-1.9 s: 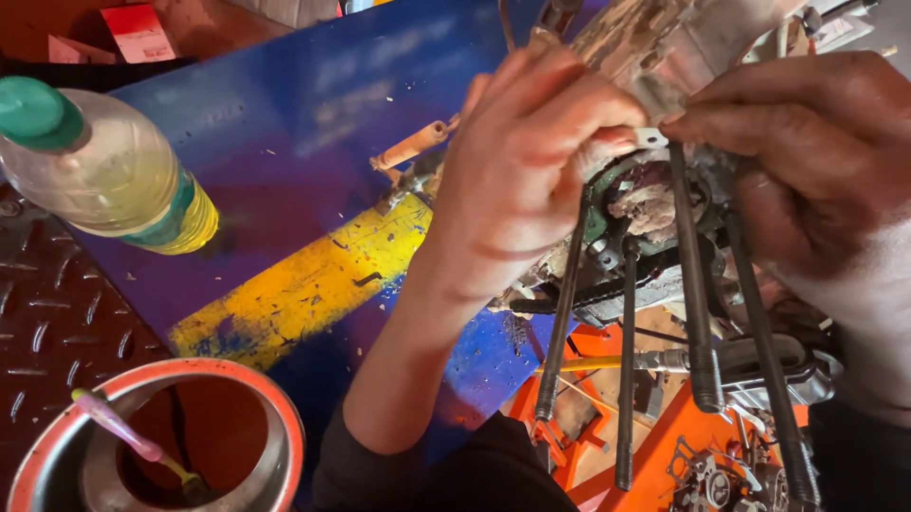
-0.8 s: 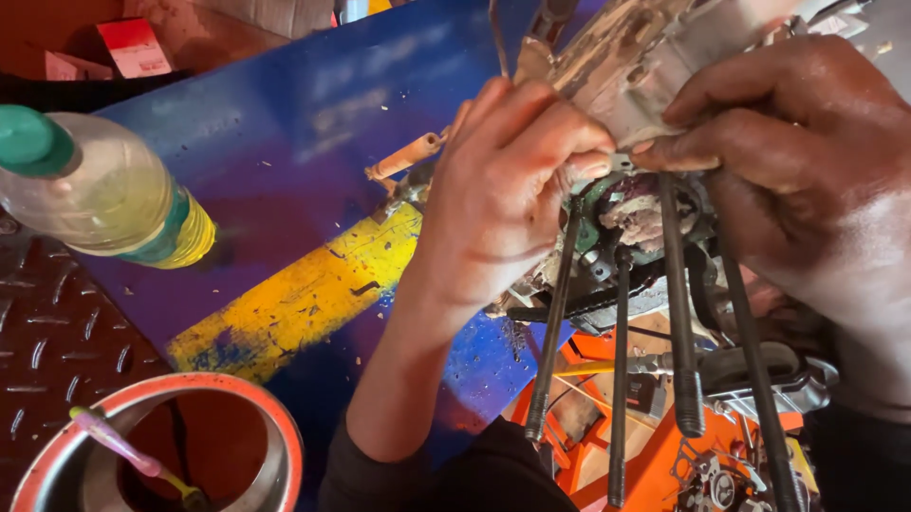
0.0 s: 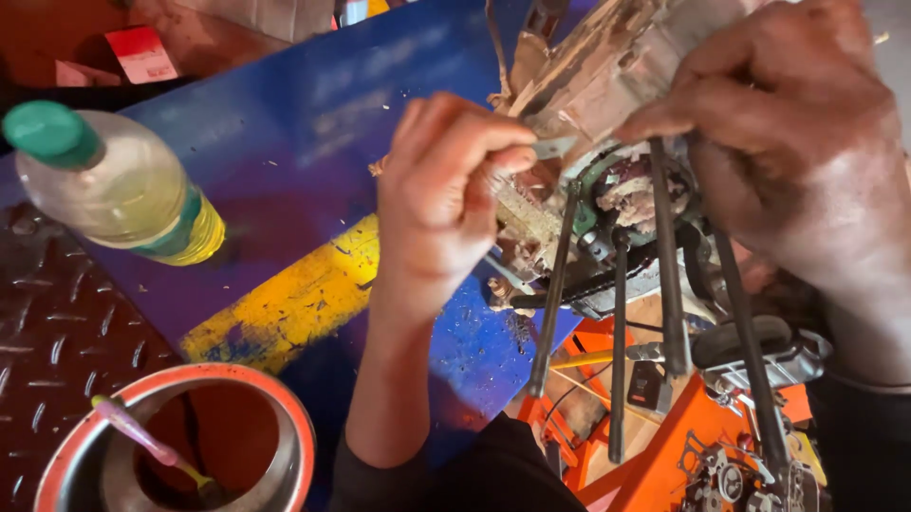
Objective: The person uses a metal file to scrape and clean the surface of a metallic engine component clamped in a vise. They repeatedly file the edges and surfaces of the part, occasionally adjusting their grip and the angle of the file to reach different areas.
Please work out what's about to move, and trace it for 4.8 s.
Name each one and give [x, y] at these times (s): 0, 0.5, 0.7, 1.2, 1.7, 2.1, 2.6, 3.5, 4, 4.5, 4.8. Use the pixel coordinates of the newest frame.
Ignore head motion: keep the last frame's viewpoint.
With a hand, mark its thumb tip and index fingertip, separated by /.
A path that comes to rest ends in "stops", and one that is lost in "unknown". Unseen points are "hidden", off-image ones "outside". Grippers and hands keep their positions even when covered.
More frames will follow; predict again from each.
thin flat metal file blade: [544, 148] [629, 147] [621, 166] [615, 168] [610, 170] [601, 179] [577, 157] [592, 160] [575, 166] stops
left hand: [514, 149]/[525, 143] [609, 150]/[623, 126] [635, 164]/[645, 148] [596, 176]/[588, 176] [597, 163]/[601, 153] [598, 174]/[589, 174] [568, 156]/[555, 149] [581, 156]/[575, 145] [567, 159]/[555, 151] [571, 156]/[561, 154] [562, 164]/[555, 158]
right hand: [701, 136]/[645, 142] [807, 378]/[798, 373] [613, 358]/[625, 327] [752, 422]/[755, 404] [735, 202]/[726, 163] [661, 210]/[659, 185] [673, 190]/[676, 158] [648, 180]/[635, 150] [649, 179]/[613, 157] [645, 171]/[643, 161] [632, 185]/[644, 170]

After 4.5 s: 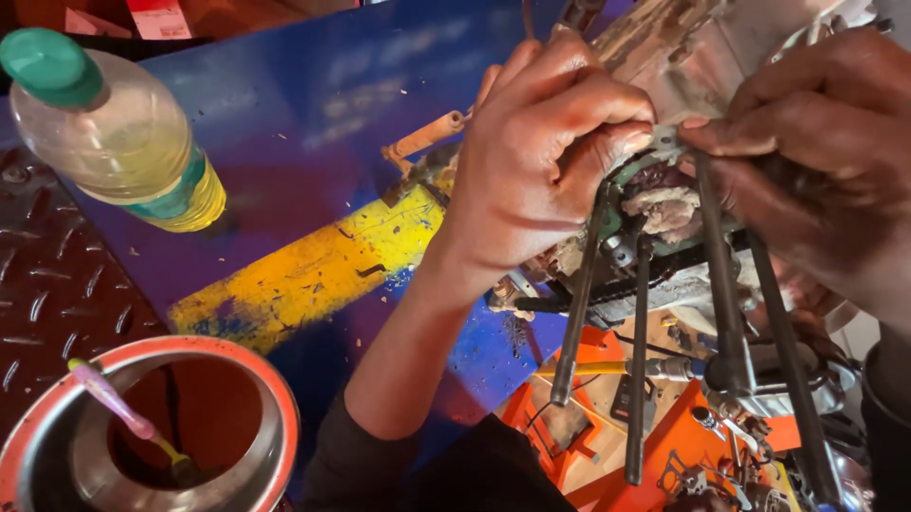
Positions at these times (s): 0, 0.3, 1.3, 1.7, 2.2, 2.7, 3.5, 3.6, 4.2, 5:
thin flat metal file blade: [655, 139] [647, 139] [657, 134] [656, 151] [633, 173] [650, 132] [631, 172] [636, 149] [641, 140] [631, 144]
left hand: [640, 128]/[632, 122] [628, 136]/[623, 128] [637, 124]/[627, 121] [632, 147]/[631, 139] [611, 155]/[607, 158] [634, 131]/[637, 103] [613, 162]/[605, 161] [615, 148]/[606, 138] [633, 134]/[611, 125] [624, 150]/[614, 137]
right hand: [710, 153]/[714, 140] [692, 167]/[711, 151] [705, 167]/[712, 122] [705, 177]/[717, 146] [712, 185]/[689, 150] [707, 168]/[696, 117] [717, 178]/[674, 145] [715, 177]/[668, 134] [705, 162]/[673, 127] [700, 181]/[668, 143]

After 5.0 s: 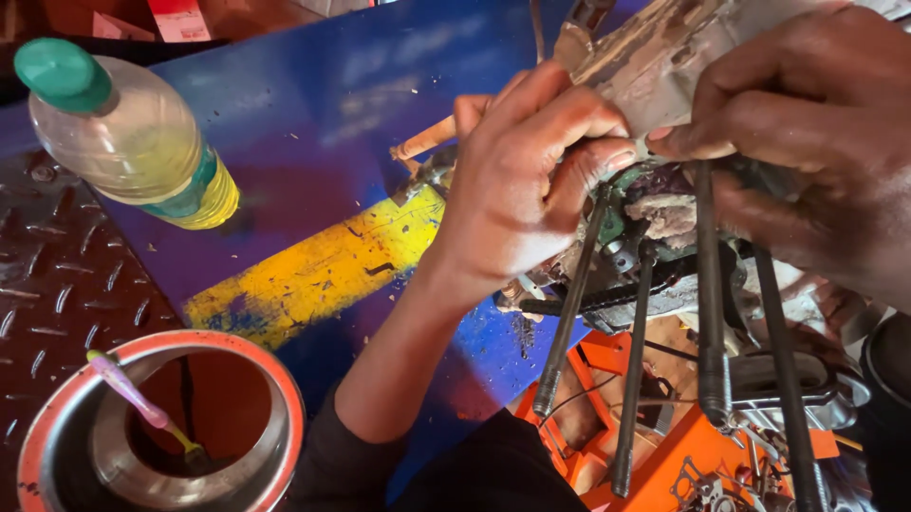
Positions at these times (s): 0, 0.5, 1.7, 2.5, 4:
thin flat metal file blade: [638, 148] [640, 154] [642, 154] [640, 151] [603, 143]
left hand: [630, 154]/[619, 140] [627, 150]/[614, 149] [626, 155]/[616, 140] [638, 143]/[611, 134] [580, 151]/[566, 131]
right hand: [710, 186]/[676, 147] [706, 189]/[678, 152] [709, 183]/[695, 152] [706, 176]/[679, 132] [698, 172]/[669, 135]

